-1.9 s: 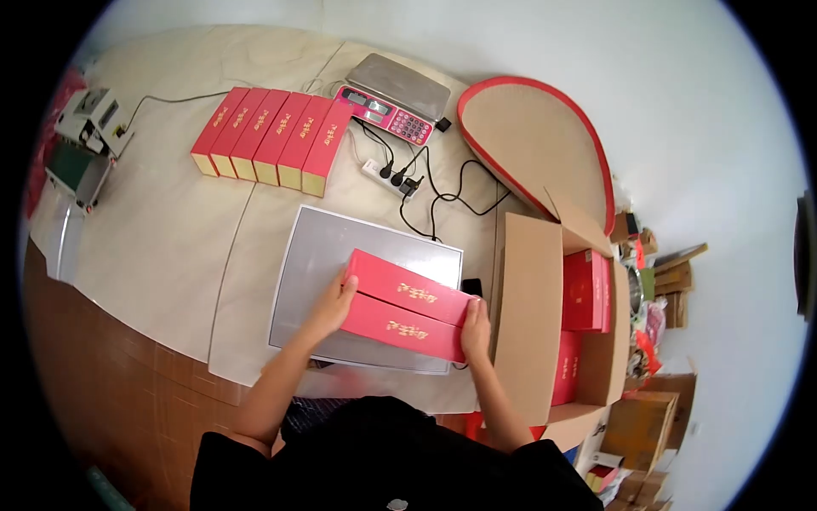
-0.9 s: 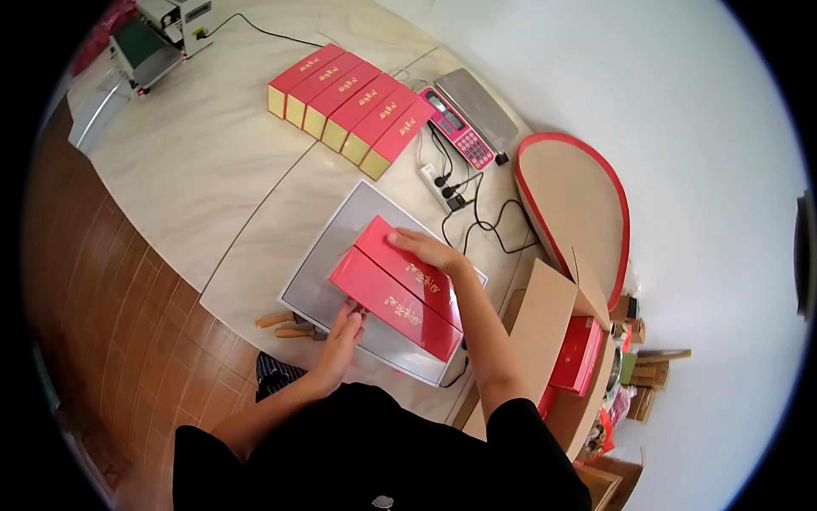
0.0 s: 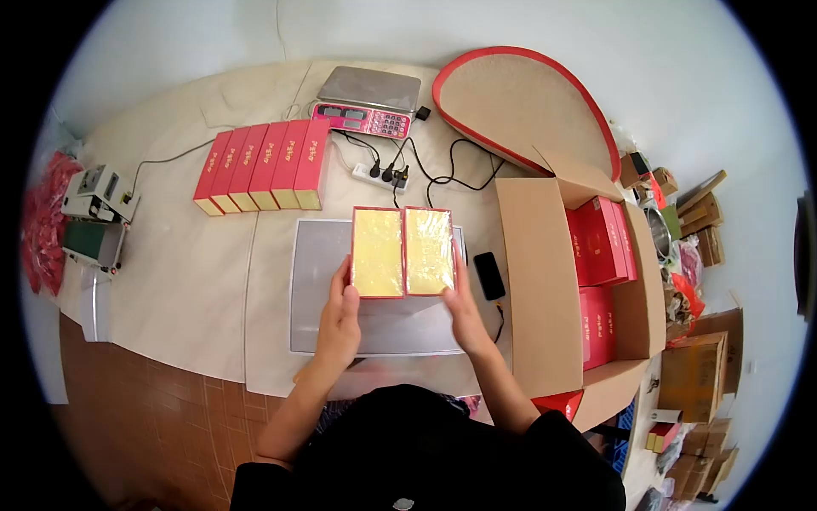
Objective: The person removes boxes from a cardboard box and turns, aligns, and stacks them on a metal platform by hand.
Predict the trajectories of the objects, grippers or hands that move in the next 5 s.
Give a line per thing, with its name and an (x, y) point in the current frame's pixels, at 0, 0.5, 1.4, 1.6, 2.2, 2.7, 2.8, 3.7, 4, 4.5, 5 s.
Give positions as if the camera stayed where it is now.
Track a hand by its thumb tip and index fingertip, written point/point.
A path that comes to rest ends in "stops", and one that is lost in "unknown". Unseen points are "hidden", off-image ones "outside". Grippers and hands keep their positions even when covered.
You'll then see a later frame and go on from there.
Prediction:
red tea box with gold ends: (378, 254) (377, 254) (377, 254) (372, 257) (354, 297) (381, 314) (381, 314) (416, 304) (342, 311) (350, 305) (405, 309)
red tea box with gold ends: (429, 252) (425, 253) (425, 260) (422, 262) (374, 258) (380, 276) (380, 276) (415, 264) (339, 274) (349, 266) (412, 272)
left hand: (354, 287)/(347, 258) (358, 217)/(359, 200) (359, 209)/(375, 209) (346, 225)/(367, 232) (389, 327)/(319, 309) (395, 337)/(329, 336) (349, 325)/(290, 323) (338, 266)/(355, 282) (263, 278)/(280, 290) (274, 257)/(282, 274) (346, 257)/(347, 268)
right hand: (438, 288)/(452, 244) (441, 225)/(437, 211) (446, 222)/(429, 221) (449, 240)/(428, 238) (389, 239)/(373, 246) (405, 223)/(388, 228) (436, 209)/(417, 213) (481, 253)/(483, 233) (400, 260)/(401, 248) (419, 263)/(415, 254) (477, 276)/(477, 268)

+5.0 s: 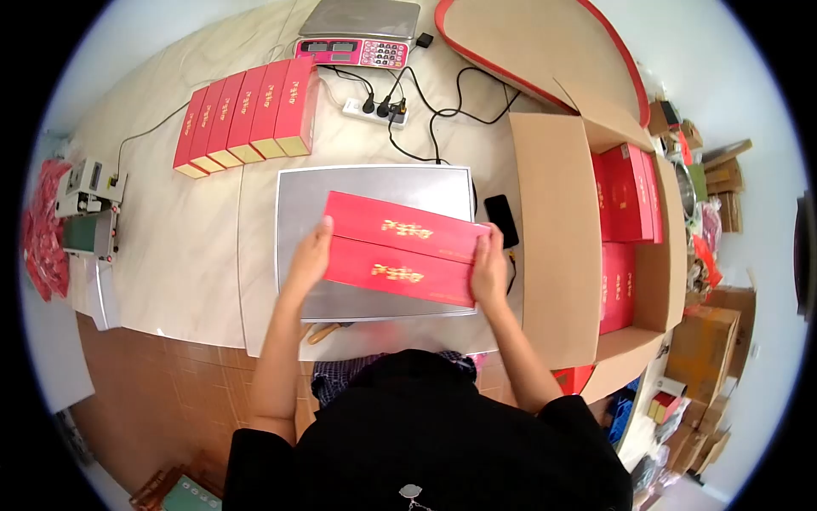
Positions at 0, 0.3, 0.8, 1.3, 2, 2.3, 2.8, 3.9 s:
red tea box with gold ends: (398, 273) (335, 262) (331, 261) (316, 224) (326, 216) (326, 216) (326, 216) (336, 246)
red tea box with gold ends: (406, 229) (343, 217) (335, 215) (375, 188) (393, 202) (393, 202) (393, 202) (402, 234)
left hand: (326, 217)/(333, 226) (263, 204)/(278, 215) (291, 287)/(281, 276) (349, 280)/(297, 231) (266, 301)/(284, 260) (253, 304)/(279, 274) (259, 289)/(286, 263) (333, 239)/(340, 228)
right hand: (484, 235)/(485, 224) (414, 225)/(422, 215) (309, 199)/(317, 190) (383, 265)/(399, 182) (465, 241)/(444, 204) (469, 238)/(445, 211) (470, 235)/(444, 217) (419, 193)/(390, 208)

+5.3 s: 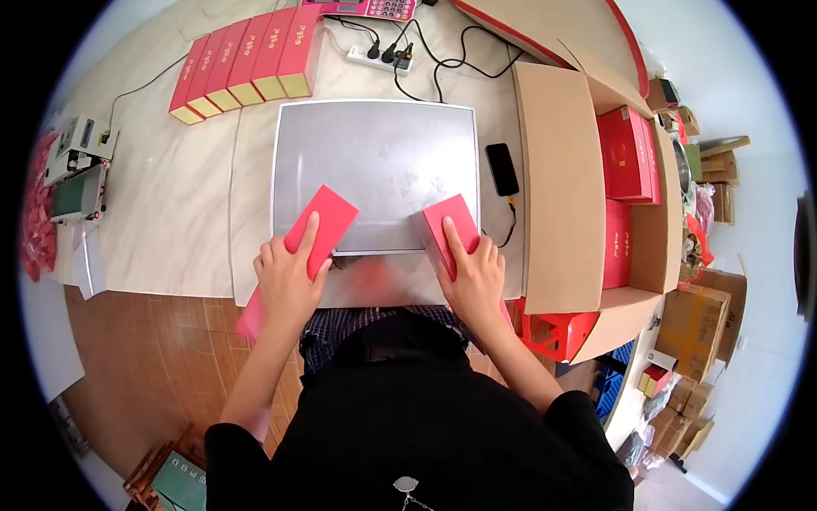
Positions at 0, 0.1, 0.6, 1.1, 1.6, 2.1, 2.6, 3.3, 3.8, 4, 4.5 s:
red tea box with gold ends: (297, 259) (302, 240) (280, 206) (328, 257) (330, 260) (286, 221) (254, 230) (207, 261) (195, 295) (196, 301) (231, 276)
red tea box with gold ends: (462, 255) (455, 240) (508, 231) (479, 274) (456, 276) (486, 191) (455, 176) (328, 186) (344, 220) (347, 209) (338, 181)
left hand: (326, 259)/(316, 213) (329, 240)/(321, 192) (205, 195)/(248, 175) (304, 214)/(332, 215) (294, 222)/(331, 221) (252, 207)/(284, 193) (184, 251)/(214, 222) (140, 303)/(156, 265) (142, 337)/(151, 306) (150, 335)/(161, 307) (231, 262)/(198, 248)
right hand: (446, 263)/(449, 220) (435, 239)/(438, 194) (567, 193)/(536, 175) (481, 217)/(450, 209) (453, 228)/(410, 230) (473, 168)/(449, 168) (438, 158)/(409, 159) (336, 180)/(343, 107) (334, 206)/(327, 171) (346, 205)/(341, 165) (362, 216)/(333, 161)

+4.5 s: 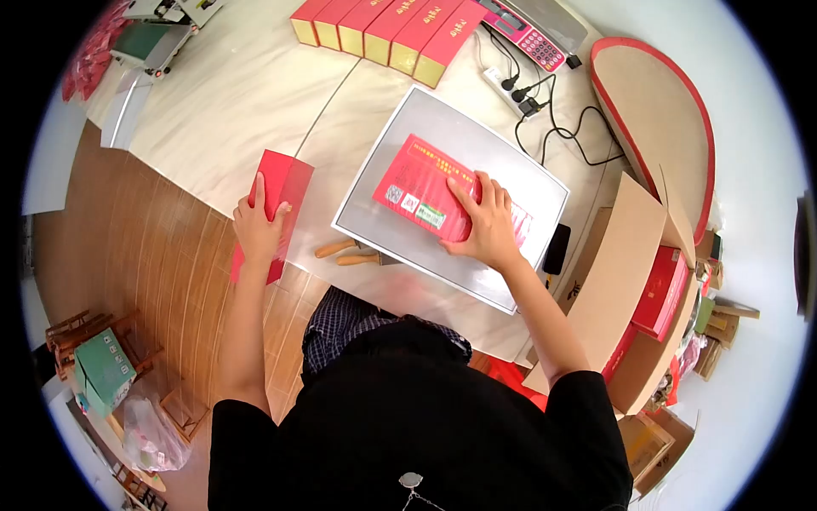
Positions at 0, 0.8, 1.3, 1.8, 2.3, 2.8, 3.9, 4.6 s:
red tea box with gold ends: (271, 215) (291, 207) (287, 212) stops
red tea box with gold ends: (451, 202) (473, 199) (464, 302) (522, 306) (476, 261) (467, 223) (484, 175) (495, 337)
left hand: (285, 205)/(259, 174) (298, 197)/(277, 174) (280, 209)/(264, 186) (417, 267)/(430, 236) (469, 258)/(429, 202) (427, 229)/(399, 182) (315, 261)/(319, 247) (357, 252)/(368, 239)
right hand: (446, 241)/(454, 180) (466, 239)/(480, 185) (474, 326)/(493, 264) (536, 311)/(497, 272) (523, 297)/(520, 270) (443, 262)/(505, 211) (471, 202)/(485, 153) (509, 362)/(517, 313)

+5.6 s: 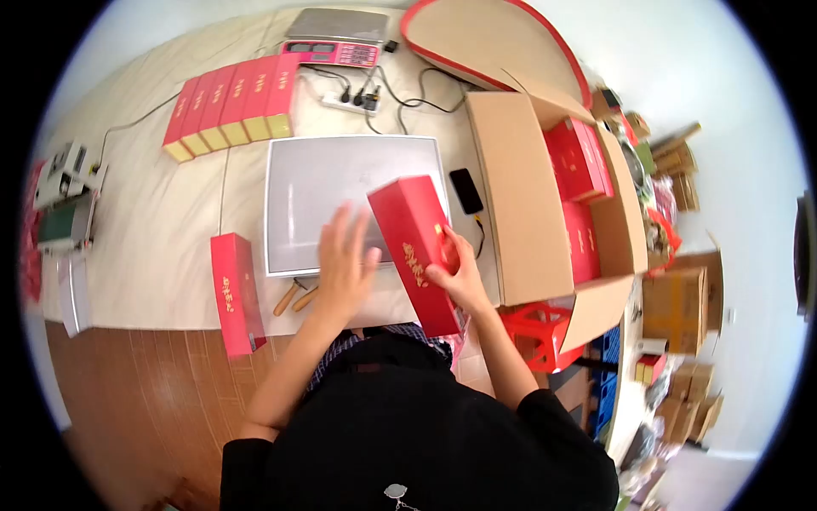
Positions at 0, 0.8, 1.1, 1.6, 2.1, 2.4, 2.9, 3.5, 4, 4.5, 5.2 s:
red tea box with gold ends: (236, 294) (236, 294) (236, 294) (236, 294) (236, 294) (236, 294) (240, 291) (232, 295) (213, 275) (350, 230) (334, 195)
red tea box with gold ends: (419, 254) (370, 199) (384, 189) (416, 199) (597, 184) (596, 168) (568, 148) stops
left hand: (379, 251)/(359, 211) (308, 202)/(302, 186) (304, 210)/(319, 199) (389, 171)/(366, 167) (458, 186)/(437, 153) (277, 200)/(264, 189) (229, 258)/(205, 251) (229, 259)/(193, 248) (170, 292)/(161, 291) (311, 264)/(275, 263) (286, 325)/(284, 317)
right hand: (427, 271)/(448, 229) (355, 208)/(384, 171) (420, 179)/(379, 182) (467, 195)/(432, 201) (624, 205)/(616, 193) (595, 178)/(618, 172) (568, 151)/(579, 143) (515, 218)/(517, 208) (274, 322)/(259, 233) (358, 267)/(338, 200) (344, 219)/(314, 174)

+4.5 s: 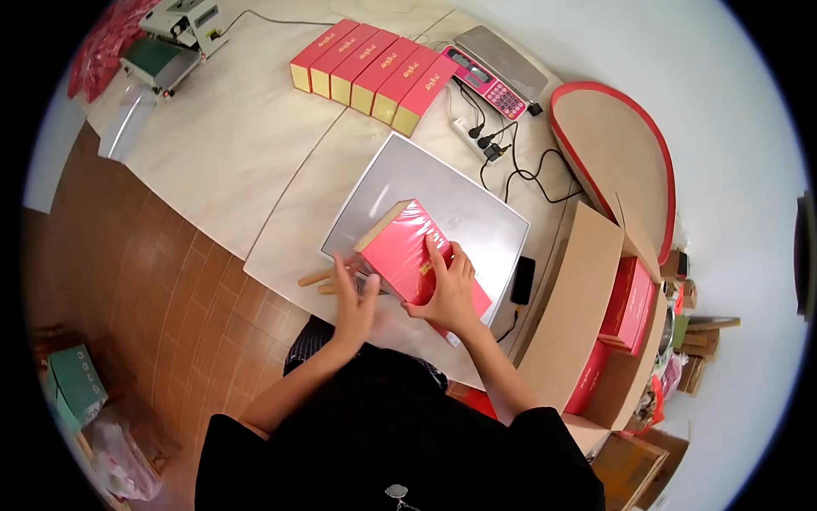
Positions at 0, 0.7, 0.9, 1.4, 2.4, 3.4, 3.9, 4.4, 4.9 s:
red tea box with gold ends: (419, 266) (421, 221) (427, 188) (449, 245) (431, 300) (430, 241) (436, 255) (431, 241) (447, 187)
left hand: (370, 278)/(337, 252) (307, 303)/(308, 294) (305, 301)/(306, 291) (296, 310)/(300, 302) (419, 300)/(407, 258) (406, 221)/(405, 209) (434, 276)/(394, 240) (289, 248)/(263, 232) (298, 271)/(286, 258)
right hand: (408, 305)/(430, 240) (420, 253)/(420, 198) (425, 218)/(426, 168) (446, 281)/(451, 230) (471, 318)/(450, 306) (523, 296)/(503, 269) (425, 295)/(474, 235) (425, 274)/(429, 219) (438, 207)/(446, 164)

